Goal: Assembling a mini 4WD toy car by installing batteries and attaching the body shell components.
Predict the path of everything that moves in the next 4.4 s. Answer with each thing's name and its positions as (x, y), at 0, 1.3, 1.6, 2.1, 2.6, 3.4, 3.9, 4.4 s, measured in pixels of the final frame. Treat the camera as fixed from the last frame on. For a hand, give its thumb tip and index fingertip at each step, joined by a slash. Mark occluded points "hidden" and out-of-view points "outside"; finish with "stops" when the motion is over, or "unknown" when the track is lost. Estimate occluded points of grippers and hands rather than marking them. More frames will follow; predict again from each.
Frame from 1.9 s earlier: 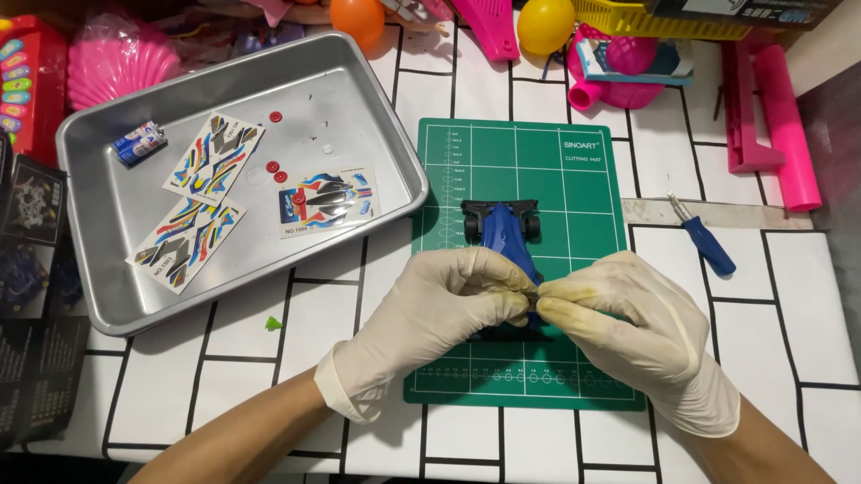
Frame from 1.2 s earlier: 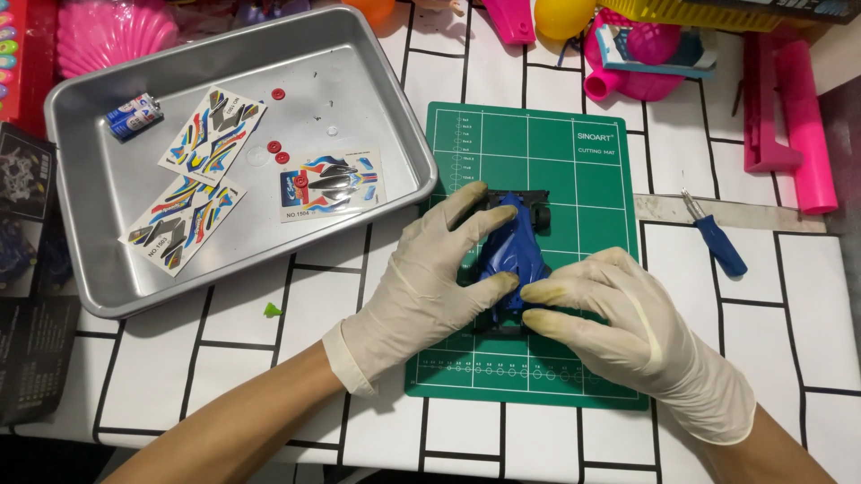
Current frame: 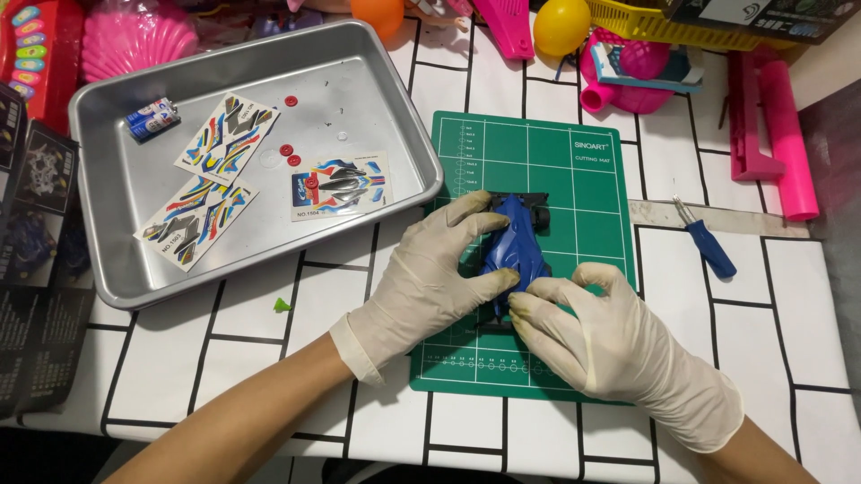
left hand: (513, 277)/(506, 221) (512, 277)/(506, 221) (514, 277)/(508, 220) (513, 275)/(509, 219) (514, 275)/(508, 219) (517, 276)/(509, 219) (518, 278)/(506, 218) (393, 176)/(411, 149)
right hand: (528, 318)/(522, 318) (523, 306)/(535, 320) (522, 305)/(534, 319) (523, 306)/(539, 320) (522, 308)/(535, 317) (570, 268)/(572, 263) (568, 285)/(566, 273) (575, 291)/(574, 281)

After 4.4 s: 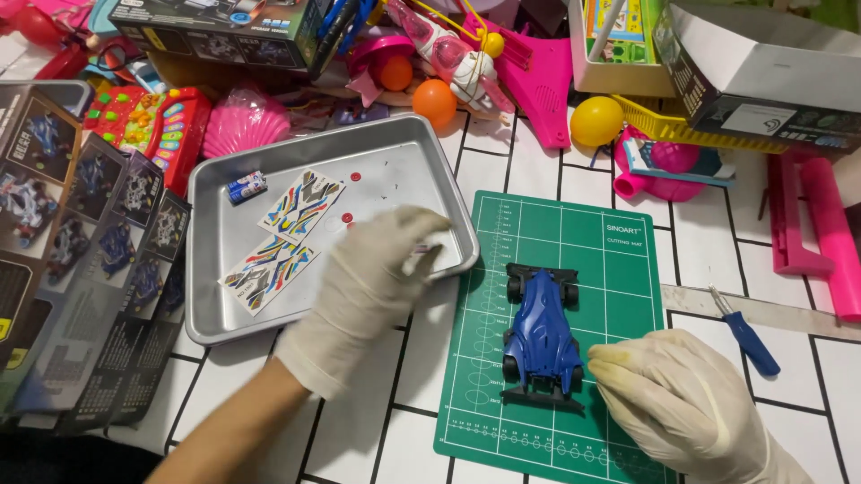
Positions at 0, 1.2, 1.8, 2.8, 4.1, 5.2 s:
colorful sticker sheet: (301, 206) hidden (307, 225) (303, 208) stops
left hand: (434, 250)/(450, 229) (322, 195)/(345, 197) (350, 190)/(349, 182) (551, 352)/(563, 341) (559, 360)/(566, 341) (553, 348)/(560, 324)
right hand: (596, 375)/(593, 365) (593, 375)/(595, 365) (599, 374)/(599, 364) (578, 384)/(577, 366) (573, 376)/(573, 352) (578, 366)/(575, 351)

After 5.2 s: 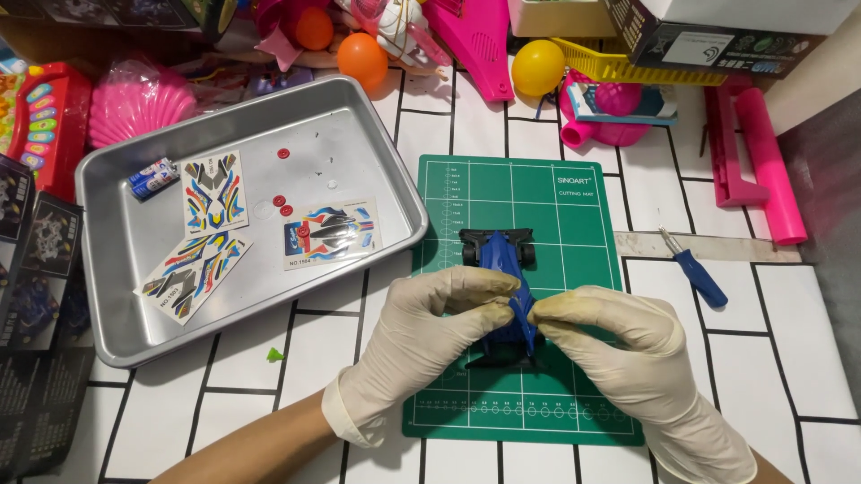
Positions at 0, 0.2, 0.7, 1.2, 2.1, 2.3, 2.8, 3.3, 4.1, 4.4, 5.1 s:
left hand: (511, 312)/(516, 286) (511, 312)/(516, 286) (521, 327)/(528, 297) (499, 349)/(504, 261) (500, 354)/(504, 267) stops
right hand: (538, 327)/(534, 311) (538, 327)/(534, 311) (538, 333)/(528, 330) (537, 320)/(528, 309) (510, 331)/(507, 314) (514, 323)/(510, 304) (517, 322)/(512, 315) (517, 329)/(506, 310) (512, 345)/(503, 309) stops

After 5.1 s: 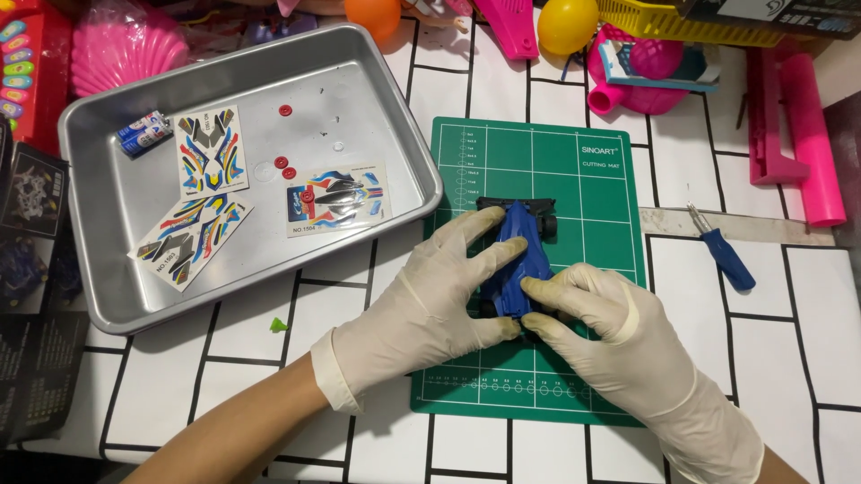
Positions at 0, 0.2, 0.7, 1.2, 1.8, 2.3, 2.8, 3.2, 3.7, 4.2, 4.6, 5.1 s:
colorful sticker sheet: (211, 151) (211, 151) (211, 151) (211, 151) (211, 151) (211, 151) (211, 151) (211, 151) (211, 151) (211, 160) (202, 191) (209, 219)
colorful sticker sheet: (190, 239) (190, 239) (190, 239) (190, 239) (190, 239) (190, 239) (190, 239) (188, 251) (186, 265) stops
left hand: (518, 333)/(526, 243) (517, 331)/(526, 243) (516, 334)/(526, 244) (518, 337)/(526, 244) (506, 269)/(505, 212) (318, 155)/(327, 125) (211, 156)/(213, 138) (314, 243)/(318, 206) (260, 238)/(250, 209) (222, 217)/(221, 188) (231, 213)/(226, 192) (254, 160)/(264, 142)
right hand: (527, 319)/(524, 288) (523, 319)/(523, 289) (535, 324)/(530, 275) (542, 310)/(544, 280) (564, 290)/(560, 274) (596, 282)/(592, 254) (596, 284)/(591, 260) (598, 281)/(589, 260) (591, 276)/(583, 259) (584, 278)/(579, 262) (586, 283)/(578, 266) (602, 271)/(596, 258)

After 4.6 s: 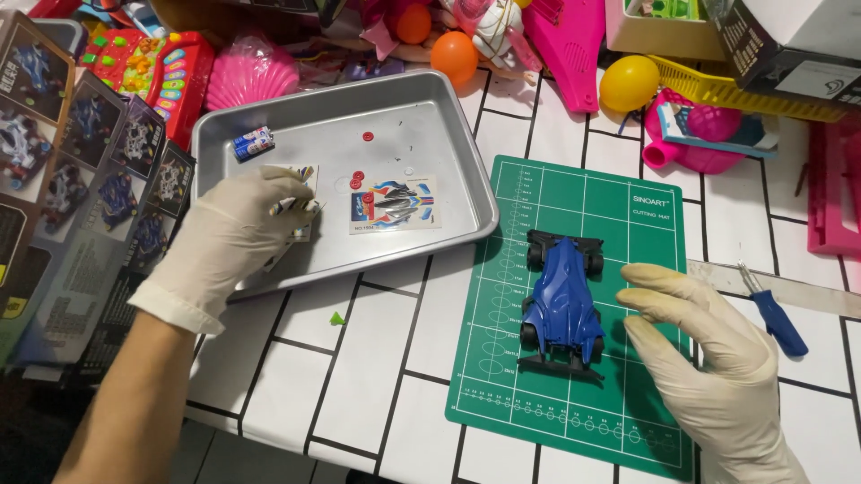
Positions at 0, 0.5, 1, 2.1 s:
colorful sticker sheet: (296, 192) (295, 217) hidden (301, 203)
small red roller: (355, 184) (355, 184) hidden (525, 362)
left hand: (312, 215)/(310, 196) (336, 173)/(346, 159) (350, 187)/(360, 184) (525, 359)/(533, 352)
right hand: (628, 317)/(621, 299) (644, 308)/(640, 295) (645, 307)/(639, 294) (638, 309)/(632, 296)

